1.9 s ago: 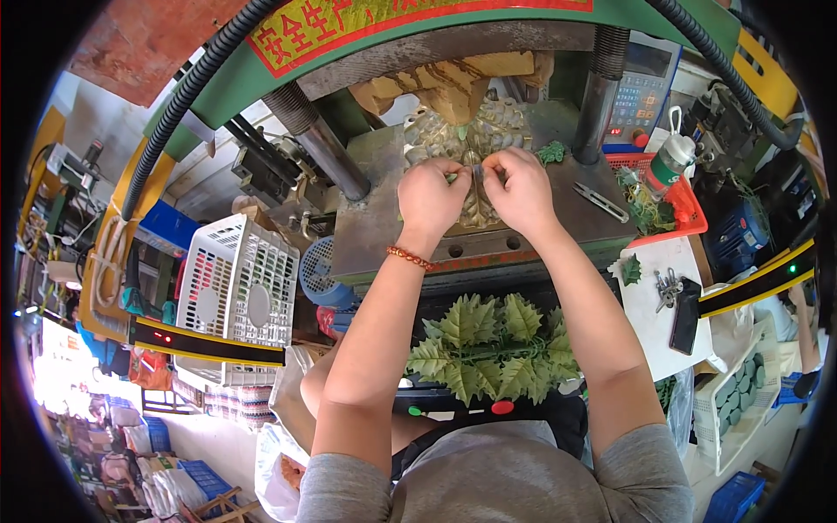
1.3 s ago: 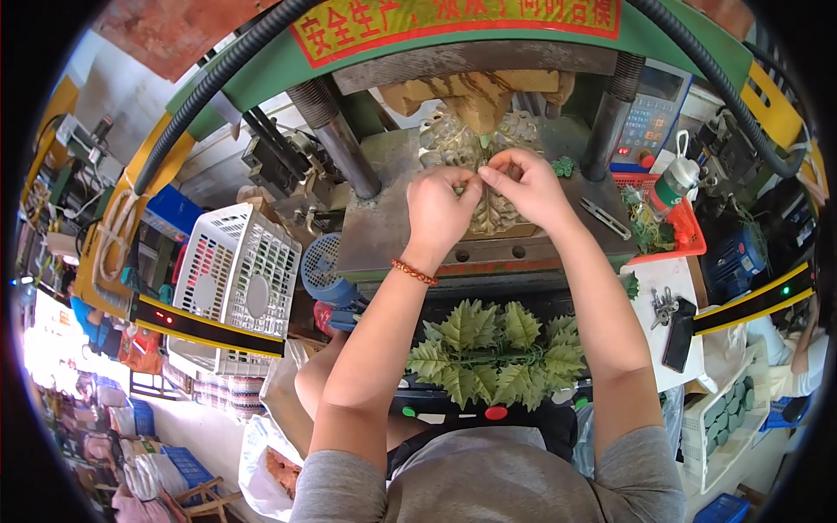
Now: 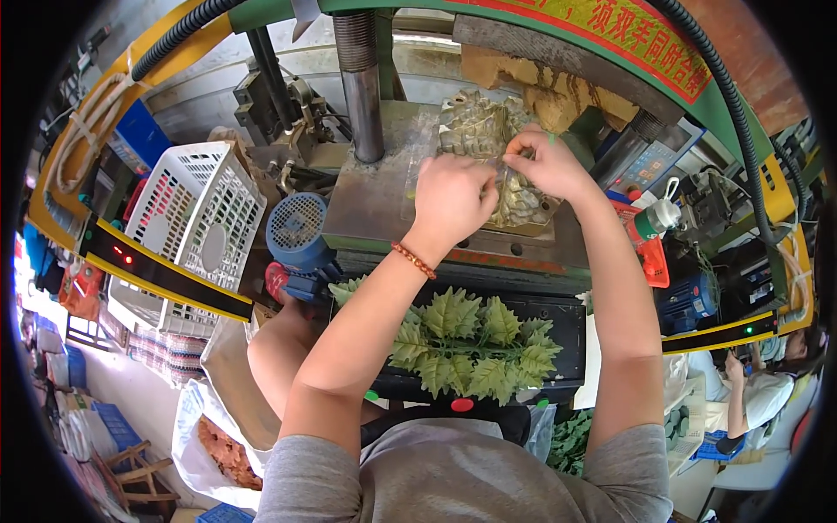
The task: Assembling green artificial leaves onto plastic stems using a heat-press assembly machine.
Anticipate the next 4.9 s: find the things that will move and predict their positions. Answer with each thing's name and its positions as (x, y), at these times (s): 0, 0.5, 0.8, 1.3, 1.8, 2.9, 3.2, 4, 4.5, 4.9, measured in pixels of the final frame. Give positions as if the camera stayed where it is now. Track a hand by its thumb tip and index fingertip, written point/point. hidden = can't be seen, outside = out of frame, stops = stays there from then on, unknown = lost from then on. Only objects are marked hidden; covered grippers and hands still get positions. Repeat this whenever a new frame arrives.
left hand: (489, 183)/(491, 177) (485, 197)/(485, 192) (481, 198)/(478, 197) (478, 198)/(475, 200) (476, 199)/(473, 198) (475, 200)/(473, 201) (477, 197)/(474, 197) (475, 198)/(474, 198) (476, 197)/(474, 197) (483, 196)/(482, 190)
right hand: (513, 159)/(513, 159) (505, 174)/(507, 175) (500, 175)/(503, 175) (498, 179)/(502, 180) (494, 181)/(498, 181) (497, 177)/(496, 175) (504, 178)/(502, 172) (497, 182)/(500, 180) (496, 178)/(497, 176) (523, 180)/(527, 166)

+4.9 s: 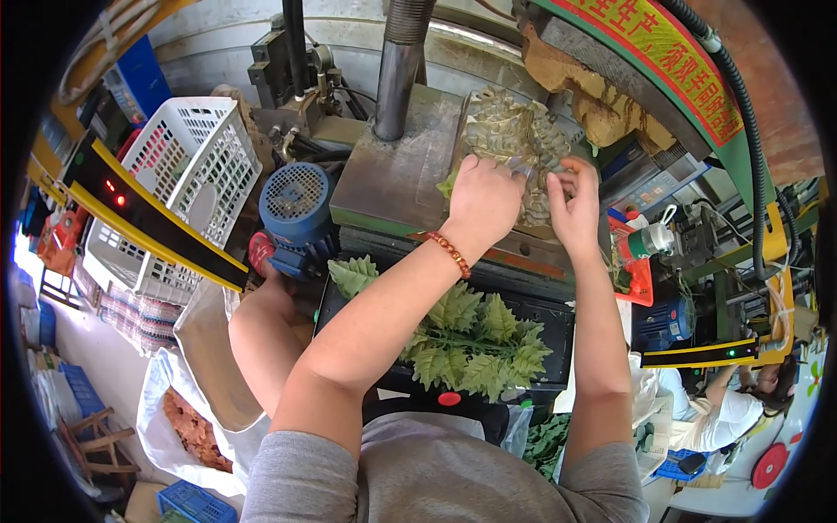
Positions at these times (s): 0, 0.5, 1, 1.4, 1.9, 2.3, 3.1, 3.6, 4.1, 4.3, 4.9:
stack of green artificial leaves: (447, 186) (447, 183) (449, 178) (450, 220) (450, 292) (452, 287) (482, 198) (430, 176) (449, 176) stops
left hand: (512, 185)/(510, 180) (519, 180)/(519, 168) (519, 181)/(510, 179) (480, 160)/(489, 207) (437, 215)/(459, 256) (424, 209)/(451, 242) (475, 185)/(473, 190) (423, 163)/(420, 168) (437, 165)/(435, 168) (437, 165)/(435, 168) (438, 164)/(427, 170)
right hand: (551, 176)/(557, 163) (555, 178)/(558, 167) (529, 166)/(537, 157) (528, 167)/(539, 153) (538, 188)/(537, 171) (462, 302)/(474, 274) (562, 106)/(564, 96) (510, 69)/(529, 39) (514, 73)/(532, 42) (514, 72)/(532, 42) (515, 156)/(498, 137)

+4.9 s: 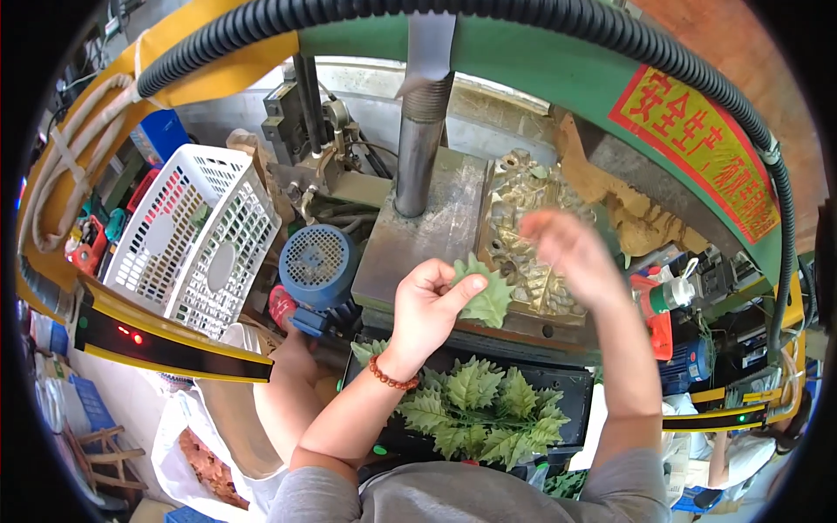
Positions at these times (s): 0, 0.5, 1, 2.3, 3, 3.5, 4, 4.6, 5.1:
stack of green artificial leaves: (484, 293) (473, 298) (455, 300) (445, 309) (433, 298) (459, 323) (532, 302) (543, 320) (552, 370)
green artificial leaf: hidden (533, 202) (516, 187) (537, 177) stops
green artificial leaf: hidden hidden hidden (554, 271) (544, 271) (530, 232) (550, 230) stops
green artificial leaf: hidden hidden hidden hidden hidden hidden (587, 192) (601, 206) (601, 206)
left hand: (478, 276)/(467, 283) (459, 287)/(456, 286) (439, 292)/(442, 286) (426, 292)/(430, 294) (433, 288)/(440, 288) (452, 307)/(451, 308) (530, 295)/(526, 277) (537, 310)/(536, 296) (544, 330)/(535, 338)
right hand: (558, 266)/(542, 242) (531, 181)/(532, 172) (523, 195)/(525, 186) (568, 257)/(564, 253) (537, 254)/(540, 250) (528, 231)/(530, 216) (625, 194)/(622, 180) (572, 309)/(571, 295) (603, 340)/(605, 335)

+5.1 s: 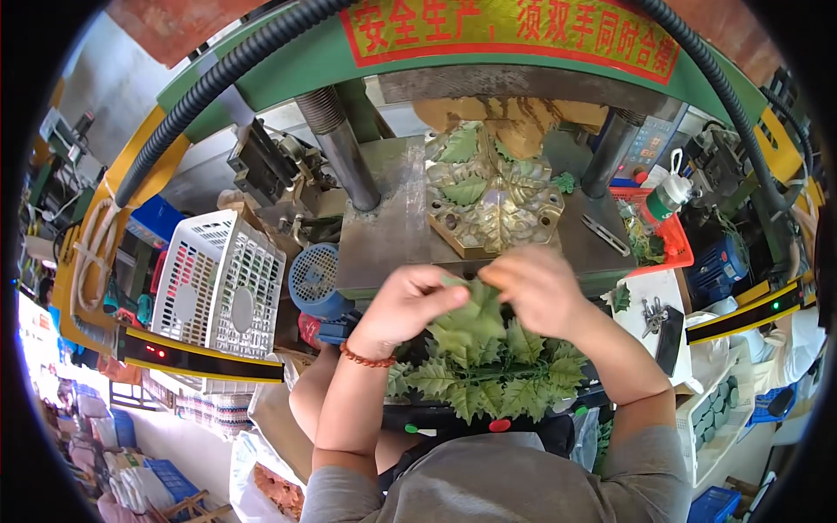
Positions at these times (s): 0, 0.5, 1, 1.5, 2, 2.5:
stack of green artificial leaves: (468, 315) (455, 286) (436, 278) (494, 297) (510, 297) (515, 198)
left hand: (453, 281)/(451, 291) (455, 264)/(451, 283) (418, 269)/(423, 269) (470, 279)/(489, 245) (488, 281)/(498, 246) (515, 168)/(512, 179)
right hand: (506, 272)/(507, 268) (509, 226)/(508, 222) (508, 227)/(495, 215) (527, 196)/(527, 188) (539, 189)/(537, 176) (543, 170)/(536, 161)

